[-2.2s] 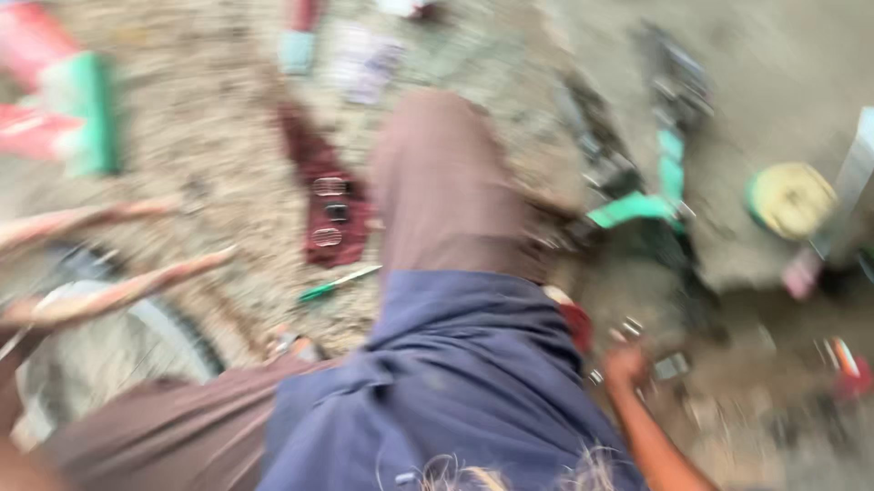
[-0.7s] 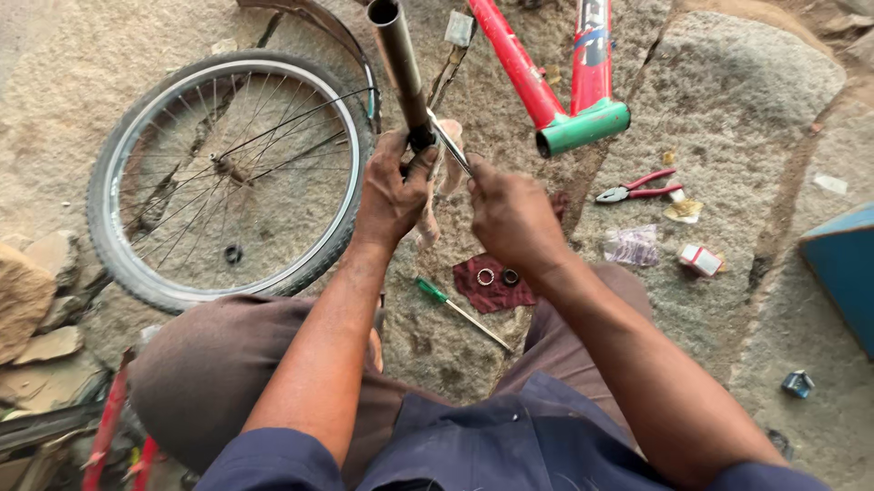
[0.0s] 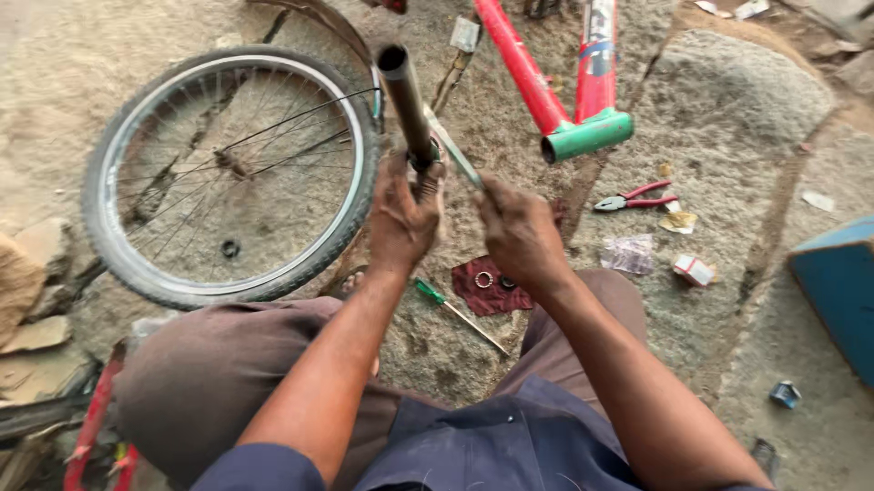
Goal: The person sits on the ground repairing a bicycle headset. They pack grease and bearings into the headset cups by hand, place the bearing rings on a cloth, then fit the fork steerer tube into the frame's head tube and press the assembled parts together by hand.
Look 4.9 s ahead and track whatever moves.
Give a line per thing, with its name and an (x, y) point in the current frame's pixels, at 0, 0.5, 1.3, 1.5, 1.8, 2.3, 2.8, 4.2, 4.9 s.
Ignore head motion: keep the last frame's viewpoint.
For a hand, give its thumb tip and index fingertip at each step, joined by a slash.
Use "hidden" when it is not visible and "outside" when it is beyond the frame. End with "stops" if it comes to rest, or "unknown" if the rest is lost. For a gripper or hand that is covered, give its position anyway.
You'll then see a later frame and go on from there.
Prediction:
plastic-wrapped bicycle fork: (425, 153) (418, 127) (410, 121) (411, 121) (410, 122) (423, 123) (426, 114) (446, 121) (422, 115)
steel spanner: (455, 150) (462, 130) (445, 123) (555, 47) (538, 91) (487, 79) (553, 38) (468, 108) (437, 94)
left hand: (435, 158)/(419, 133) (429, 126)/(415, 106) (421, 136)/(417, 113) (420, 134)/(415, 111) (416, 134)/(411, 105) (430, 129)/(423, 105) (431, 121)/(424, 104) (453, 136)/(443, 105) (429, 127)/(422, 108)
right hand: (476, 196)/(475, 175) (484, 179)/(481, 154) (464, 154)/(461, 145) (498, 144)/(498, 125) (491, 142)/(488, 133) (504, 147)/(495, 146) (499, 123)/(506, 88) (477, 161)/(480, 140) (475, 160)/(474, 136)

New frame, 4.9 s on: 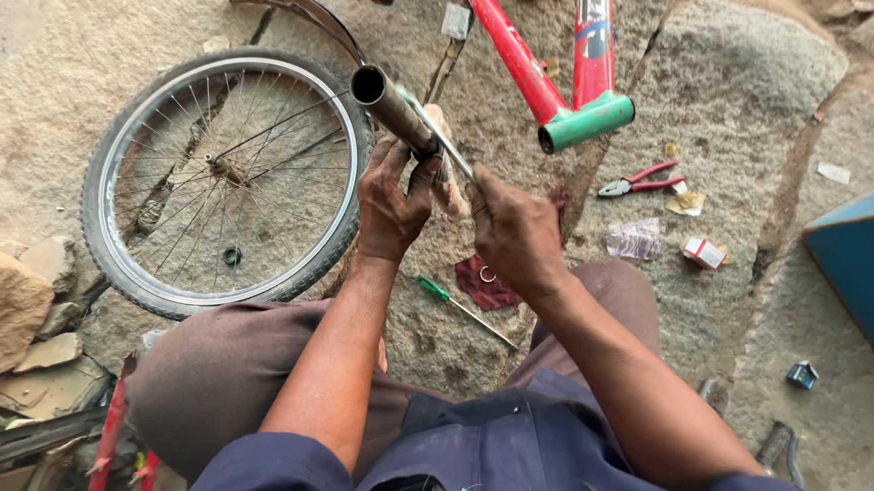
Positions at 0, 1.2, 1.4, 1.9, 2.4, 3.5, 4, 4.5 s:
plastic-wrapped bicycle fork: (426, 145) (447, 146) (440, 142) (449, 141) (446, 146) (517, 193) (531, 189) (495, 129)
steel spanner: (444, 139) (468, 170) (469, 157) (471, 123) (660, 199) (616, 346) stops
bicycle wheel with mudguard: (224, 175) (224, 175) (224, 175) (224, 175) (224, 175) (224, 175) (224, 175) (160, 133)
left hand: (435, 156)/(427, 137) (449, 154)/(441, 130) (449, 150)/(436, 125) (456, 149)/(452, 128) (452, 152)/(441, 139) (442, 196)/(443, 185) (251, 213)/(228, 226) (115, 242)/(157, 242)
right hand: (483, 189)/(480, 164) (507, 189)/(494, 183) (519, 171)/(509, 164) (506, 173)/(502, 152) (637, 265)/(647, 243) (484, 218)/(499, 215) (503, 196)/(510, 193) (474, 147)/(482, 141)

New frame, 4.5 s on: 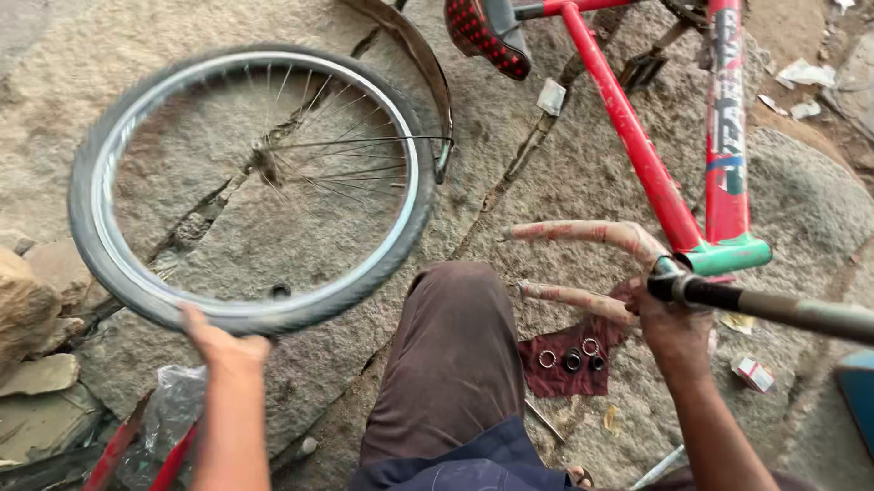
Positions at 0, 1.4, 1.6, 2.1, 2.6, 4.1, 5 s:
plastic-wrapped bicycle fork: (664, 280) (518, 303) (667, 297) outside (716, 382) (621, 273) (610, 279)
red and green bicycle frame: (712, 221) (712, 221) (712, 221) (704, 217) (534, 222) (517, 233) (509, 239)
bicycle wheel with mudguard: (257, 180) (270, 202) stops
left hand: (183, 303)/(217, 297) (480, 313)/(473, 295) (579, 321)/(578, 280) (702, 233)/(688, 252) (530, 243)/(521, 257) (509, 239)/(492, 246) (501, 240)/(464, 234)
right hand: (634, 290)/(641, 285) (499, 312)/(507, 295) (636, 336)/(649, 294) outside (719, 390)/(724, 378) (629, 279)/(633, 277) (622, 285)/(628, 281)

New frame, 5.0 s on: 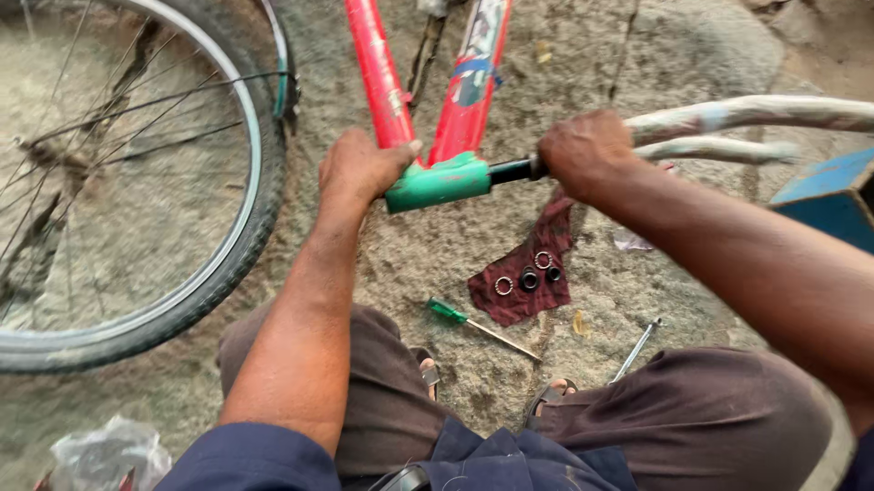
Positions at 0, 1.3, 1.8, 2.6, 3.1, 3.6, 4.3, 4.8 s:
plastic-wrapped bicycle fork: (553, 164) (511, 162) (509, 158) (450, 180) (461, 234) (504, 251) (717, 280) (743, 285)
red and green bicycle frame: (433, 153) (424, 154) (406, 146) (367, 125) (538, 141) outside (818, 226) (869, 226)
left hand: (419, 148)/(377, 156) (393, 105)/(358, 98) (315, 165)/(363, 149) (267, 113)/(285, 100) (379, 64)/(395, 65) (775, 236)/(698, 222) (724, 287)/(644, 216) (751, 316)/(670, 187)
right hand: (567, 166)/(572, 160) (559, 140)/(563, 138) (571, 139)/(570, 111) (591, 198)/(589, 187) (478, 255)/(482, 256) (442, 253)/(445, 236) (536, 263)/(544, 249) (549, 274)/(553, 269)

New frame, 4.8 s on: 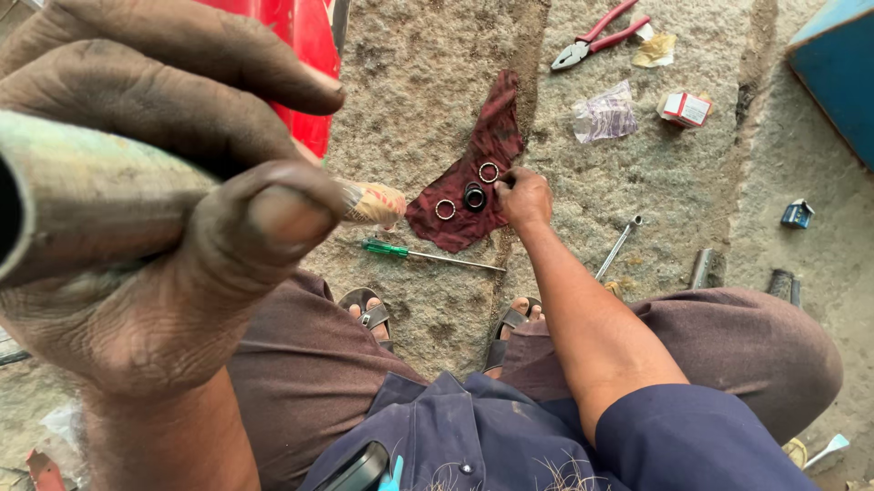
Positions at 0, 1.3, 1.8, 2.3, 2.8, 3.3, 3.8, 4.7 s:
plastic-wrapped bicycle fork: (362, 202) hidden hidden hidden (3, 189) (43, 176) (37, 154) outside
red and green bicycle frame: (294, 55) hidden hidden hidden outside outside outside (99, 32)
right hand: (497, 186)/(502, 180) (770, 264)/(783, 259) (666, 192)/(670, 182) (643, 155)/(647, 136) (691, 482)/(697, 489) (614, 395)/(597, 397) (455, 179)/(471, 169) (420, 217)/(437, 197)

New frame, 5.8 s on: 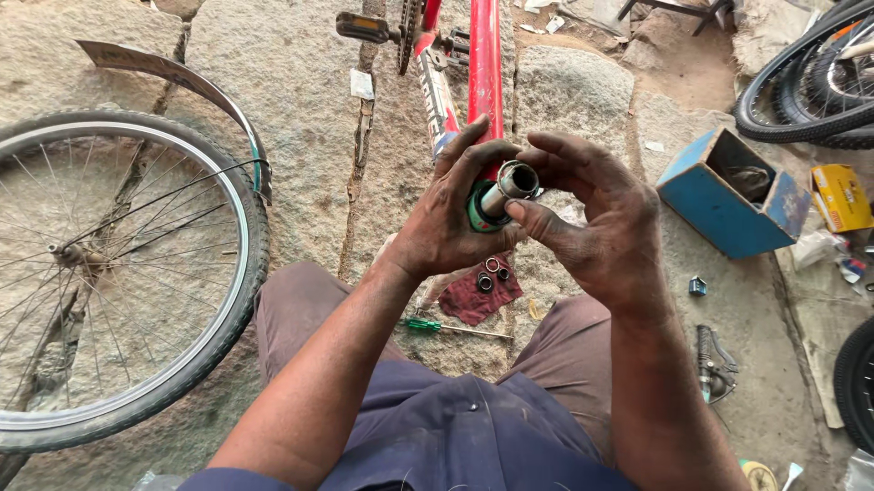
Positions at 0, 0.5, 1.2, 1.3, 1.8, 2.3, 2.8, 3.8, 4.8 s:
red and green bicycle frame: (478, 102) (479, 110) (511, 136) (512, 128) (500, 109) (480, 106) (473, 103) (474, 115) (476, 127)
silver ball bearing ring: (518, 180) (498, 214) stops
black threaded headset race: (485, 282) (485, 282) (487, 283) (484, 282) (508, 264) (591, 168) (538, 159) (538, 152) (542, 161)
left hand: (520, 235)/(510, 147) (530, 244)/(520, 164) (502, 190)/(521, 179) (499, 181)/(521, 176) (480, 192)/(519, 176) (486, 198)/(512, 170) (527, 242)/(517, 169) (521, 242)/(513, 172) (503, 256)/(513, 170)
right hand: (509, 214)/(535, 136) (557, 209)/(570, 162) (483, 280)/(495, 264) (480, 283)/(495, 267) (507, 248)/(509, 250) (597, 215)/(596, 156) (531, 218)/(497, 150) (497, 205)/(527, 157) (515, 204)/(500, 131)

